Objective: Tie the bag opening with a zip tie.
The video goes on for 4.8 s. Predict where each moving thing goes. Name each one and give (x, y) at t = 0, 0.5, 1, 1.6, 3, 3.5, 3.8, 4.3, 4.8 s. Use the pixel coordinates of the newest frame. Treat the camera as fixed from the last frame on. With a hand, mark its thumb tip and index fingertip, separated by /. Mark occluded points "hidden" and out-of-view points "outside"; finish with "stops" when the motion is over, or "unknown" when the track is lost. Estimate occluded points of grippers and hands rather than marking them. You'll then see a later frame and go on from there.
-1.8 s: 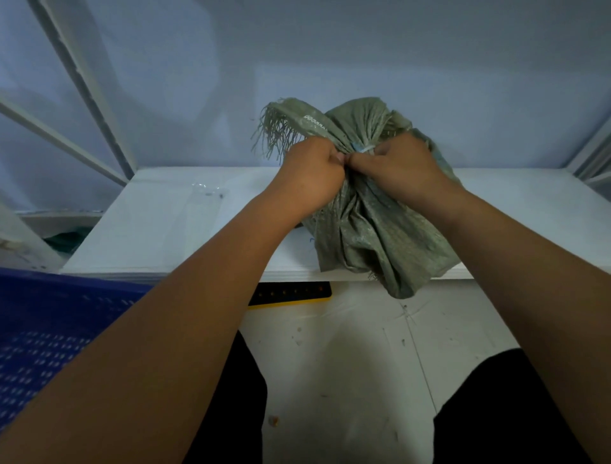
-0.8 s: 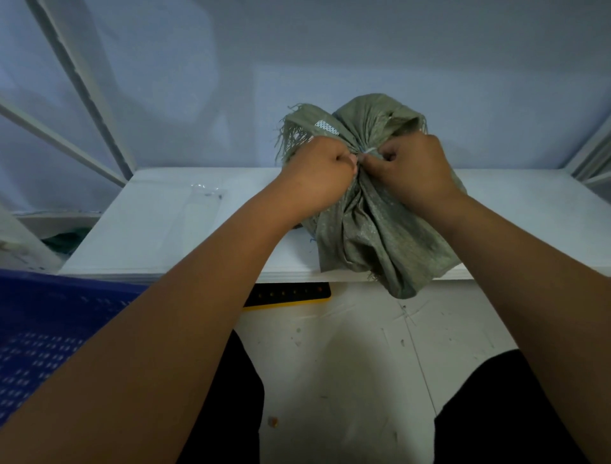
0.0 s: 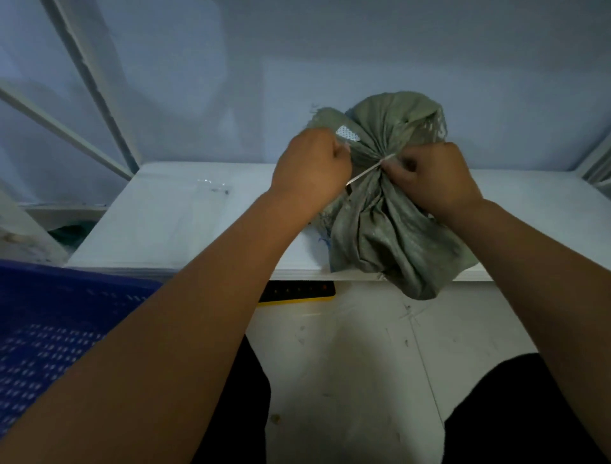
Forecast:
white zip tie: (374, 166) (361, 155) (360, 146) (371, 137) (368, 141) (364, 142) (361, 136) (403, 157) (470, 190)
left hand: (339, 143)/(333, 166) (342, 168)/(348, 176) (349, 155)/(348, 169) (360, 139)/(363, 160) (386, 174)/(374, 125) (375, 186)/(376, 144) (376, 172)/(367, 161) (397, 187)/(387, 188) (450, 217)/(446, 215)
right hand: (385, 157)/(411, 179) (360, 159)/(384, 173) (360, 143)/(383, 170) (370, 131)/(375, 154) (369, 155)/(367, 166) (360, 164)/(358, 166) (366, 154)/(367, 160) (402, 176)/(398, 193) (474, 216)/(467, 221)

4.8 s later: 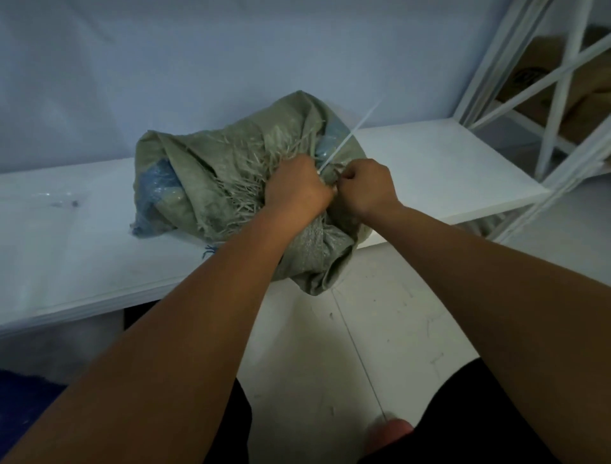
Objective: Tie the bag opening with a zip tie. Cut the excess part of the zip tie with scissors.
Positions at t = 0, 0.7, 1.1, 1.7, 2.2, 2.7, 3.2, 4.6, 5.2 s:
green woven sack: (253, 187) (261, 178) (260, 179) (256, 180) (249, 179) (229, 202) (215, 296) outside outside
white zip tie: (332, 156) (357, 165) (355, 166) (352, 168) (341, 169) (328, 196) (318, 263) hidden hidden
black-handled scissors: hidden hidden (382, 181) hidden hidden (347, 216) (354, 281) (279, 315) (255, 320)
left hand: (319, 189)/(315, 188) (349, 189)/(341, 184) (350, 191)/(342, 186) (344, 195)/(340, 193) (338, 198)/(331, 194) (329, 235)/(324, 235) (327, 345)/(302, 309) (228, 385)/(192, 342) (158, 361)/(121, 339)
right hand: (347, 182)/(343, 189) (376, 207)/(373, 202) (376, 207)/(380, 203) (366, 198)/(368, 196) (358, 197)/(355, 194) (343, 227)/(348, 236) (345, 300)/(347, 303) (210, 344)/(261, 339) (233, 355)/(271, 349)

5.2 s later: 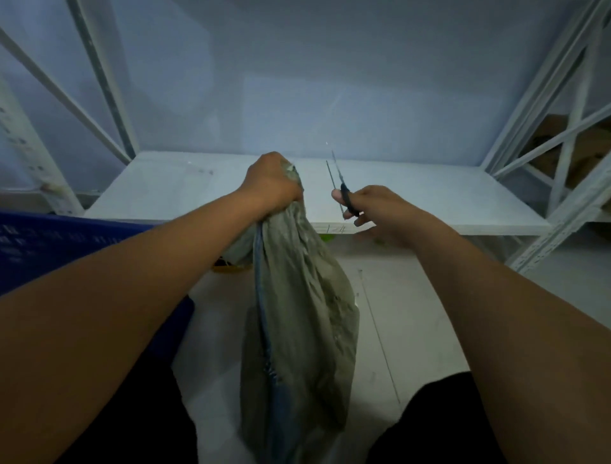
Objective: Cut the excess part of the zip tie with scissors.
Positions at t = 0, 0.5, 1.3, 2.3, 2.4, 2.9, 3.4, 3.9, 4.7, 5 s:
green woven sack: (301, 320) (293, 322) (294, 330) stops
black-handled scissors: (343, 186) (311, 201) (302, 197) (303, 195) (306, 196) (307, 198) (308, 200) (309, 200) (306, 198) (313, 192)
left hand: (302, 193)/(292, 181) (298, 203)/(288, 185) (288, 197)/(285, 188) (293, 193)/(288, 177) (297, 193)/(295, 185) (301, 198)/(295, 189) (305, 203)/(300, 192) (303, 203)/(295, 192) (301, 200)/(294, 187) (310, 211)/(306, 204)
right hand: (334, 191)/(342, 211) (301, 212)/(322, 218) (292, 205)/(313, 222) (293, 205)/(312, 222) (294, 201)/(311, 220) (293, 200)/(311, 220) (294, 204)/(310, 223) (294, 202)/(312, 222) (295, 209)/(319, 217) (299, 196)/(322, 207)

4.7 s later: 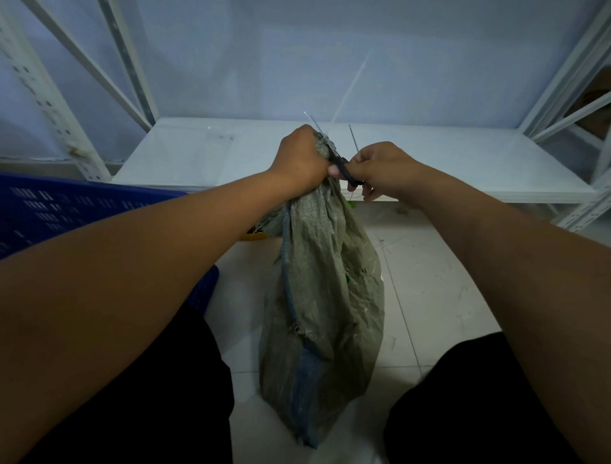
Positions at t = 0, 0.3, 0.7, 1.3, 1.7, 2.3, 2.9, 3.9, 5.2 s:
green woven sack: (322, 295) (322, 295) (326, 297) (329, 298) (330, 298) (334, 295) (342, 297) (361, 294) (379, 258)
black-handled scissors: (335, 156) (343, 149) (340, 139) (372, 140) (363, 157) (369, 152) (379, 164) (411, 164) (429, 171)
left hand: (329, 160)/(322, 146) (339, 171)/(334, 164) (342, 171)/(347, 172) (372, 179)/(347, 174) (373, 181)/(354, 170) (369, 176)/(358, 153) (376, 186)/(363, 168) (409, 192)/(395, 170) (418, 185)/(413, 162)
right hand: (324, 168)/(348, 177) (328, 154)/(352, 165) (326, 147)/(348, 161) (358, 149)/(368, 161) (361, 169)/(373, 178) (368, 168)/(373, 172) (370, 174)/(383, 184) (408, 173)/(418, 176) (424, 179)/(433, 182)

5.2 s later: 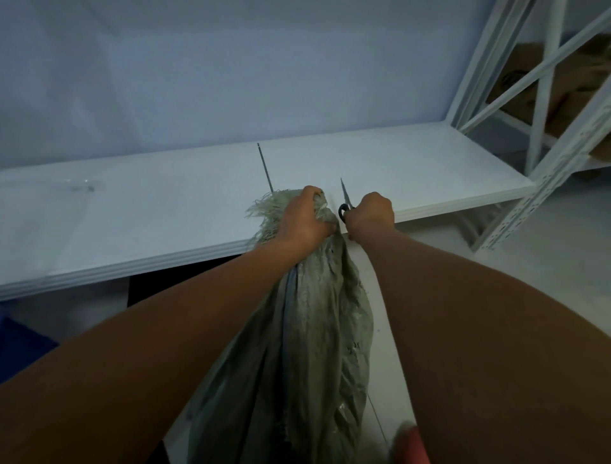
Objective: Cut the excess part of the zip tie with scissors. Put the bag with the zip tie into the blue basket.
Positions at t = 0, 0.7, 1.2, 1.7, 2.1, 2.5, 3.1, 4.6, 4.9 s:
green woven sack: (301, 340) (308, 312) (311, 308) (305, 312) (280, 332) (247, 405) outside outside outside
black-handled scissors: (347, 204) (349, 200) (350, 194) (338, 182) (349, 205) stops
left hand: (336, 226)/(324, 195) (338, 217)/(334, 198) (341, 212)/(335, 196) (335, 217)/(330, 185) (295, 214)/(298, 171) (262, 248)/(274, 186) (106, 238)/(77, 130) (208, 462)/(205, 409) outside/(240, 462)
right hand: (344, 212)/(355, 216) (354, 207)/(363, 208) (359, 197)/(360, 199) (346, 193)/(345, 193) (311, 201)/(309, 211) (286, 269)/(274, 260) (110, 263)/(120, 243) (189, 218)/(218, 198) (150, 163)/(146, 162)

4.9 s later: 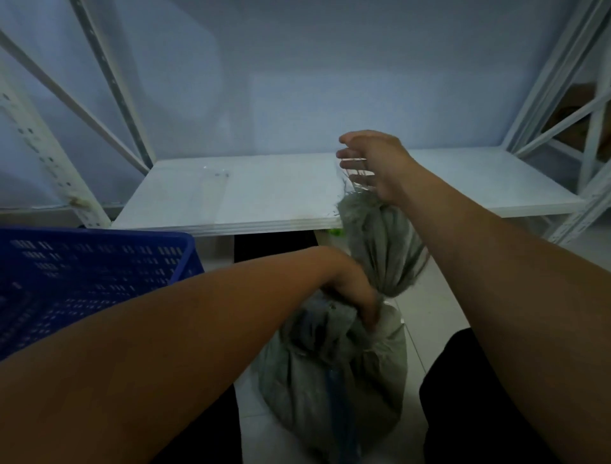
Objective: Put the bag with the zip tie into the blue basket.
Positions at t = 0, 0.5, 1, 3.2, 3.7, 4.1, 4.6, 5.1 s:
green woven sack: (336, 349) (336, 329) (335, 303) hidden hidden hidden (348, 326) (344, 316)
white zip tie: hidden hidden hidden hidden hidden hidden (357, 205) (347, 187)
left hand: (370, 329)/(357, 324) (348, 232)/(337, 248) (327, 169)/(328, 176) unknown
right hand: (345, 145)/(339, 145) (314, 157)/(306, 142) (299, 205)/(318, 176) unknown

